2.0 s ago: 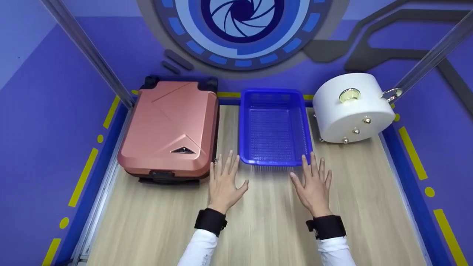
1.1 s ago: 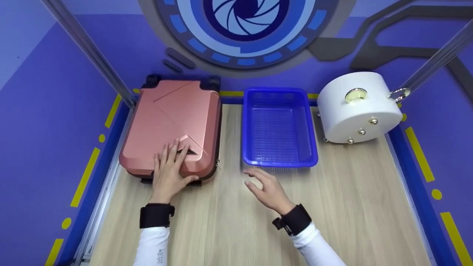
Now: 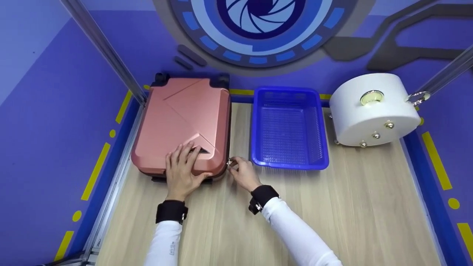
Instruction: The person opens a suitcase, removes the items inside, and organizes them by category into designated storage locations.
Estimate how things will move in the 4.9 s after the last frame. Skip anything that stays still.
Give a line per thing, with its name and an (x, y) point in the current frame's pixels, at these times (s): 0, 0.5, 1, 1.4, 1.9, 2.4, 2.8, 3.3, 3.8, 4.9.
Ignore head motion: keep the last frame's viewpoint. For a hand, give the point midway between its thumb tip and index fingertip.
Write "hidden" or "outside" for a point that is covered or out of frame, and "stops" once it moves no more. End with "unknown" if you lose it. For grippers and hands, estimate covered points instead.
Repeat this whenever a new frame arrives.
pink hard-shell suitcase: (183, 127) (185, 128) (186, 133) (187, 135) stops
left hand: (209, 163) (213, 162) (220, 161) (223, 159) (227, 158) (214, 161) (195, 166) (191, 168) (196, 168) (210, 162)
right hand: (232, 167) (236, 168) (242, 168) (245, 170) (246, 175) (246, 175) (247, 174) (246, 174) (249, 174) (242, 176)

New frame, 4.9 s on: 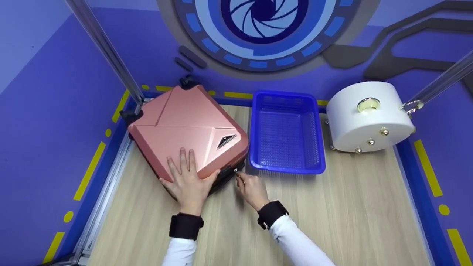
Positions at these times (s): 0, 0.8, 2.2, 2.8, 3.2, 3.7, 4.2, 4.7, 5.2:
left hand: (208, 164) (203, 171) (207, 160) (214, 153) (209, 169) (207, 171) (218, 170) (226, 166) (229, 164)

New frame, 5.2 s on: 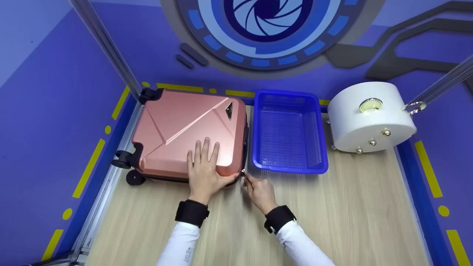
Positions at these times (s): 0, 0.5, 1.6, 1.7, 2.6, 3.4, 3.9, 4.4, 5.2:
left hand: (230, 162) (220, 167) (217, 166) (218, 166) (217, 168) (222, 196) (227, 193) (223, 192) (205, 192)
right hand: (247, 180) (249, 183) (242, 193) (241, 194) (230, 195) (227, 164) stops

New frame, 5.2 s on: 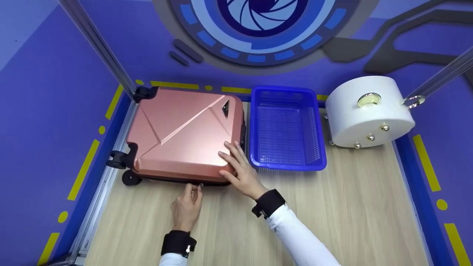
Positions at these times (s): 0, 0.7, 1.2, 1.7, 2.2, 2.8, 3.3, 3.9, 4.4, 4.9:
left hand: (202, 191) (178, 192) (175, 191) (191, 192) (199, 193) (176, 201) (161, 203) (154, 201) (175, 208) (204, 203)
right hand: (223, 164) (223, 165) (224, 163) (234, 152) (230, 155) (230, 156) (231, 155) (232, 151) (240, 150) (232, 159)

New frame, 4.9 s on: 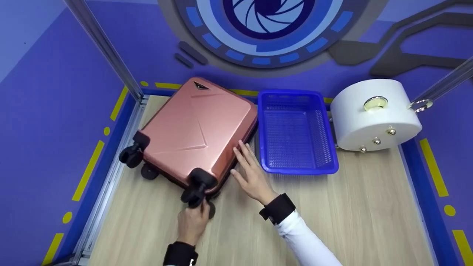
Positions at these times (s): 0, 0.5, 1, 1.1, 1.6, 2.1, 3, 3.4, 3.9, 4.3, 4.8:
left hand: (207, 205) (233, 198) (230, 201) (229, 202) (210, 196) (187, 191) (188, 198) (185, 200) (174, 201) (170, 204) (164, 192)
right hand: (236, 161) (228, 168) (229, 167) (229, 168) (229, 168) (229, 168) (236, 163) stops

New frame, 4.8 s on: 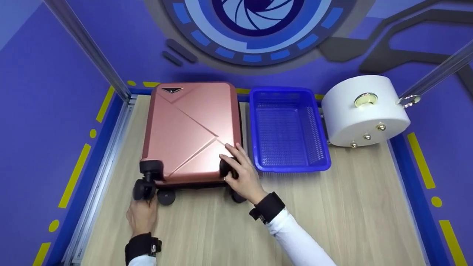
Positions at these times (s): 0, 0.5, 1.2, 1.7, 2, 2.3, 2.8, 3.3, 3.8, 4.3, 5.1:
pink hard-shell suitcase: (193, 134) (193, 134) (193, 134) (192, 135) (193, 134) (192, 134) (193, 134) (191, 134) (186, 132) (187, 133) (180, 127)
left hand: (156, 195) (153, 186) (144, 165) (143, 152) (163, 150) (205, 165) (213, 177) (211, 178) (194, 176) (195, 177) (171, 171)
right hand: (229, 166) (229, 162) (230, 162) (231, 166) (232, 173) (235, 180) (236, 186) (234, 187) (225, 187) (250, 176) (235, 190)

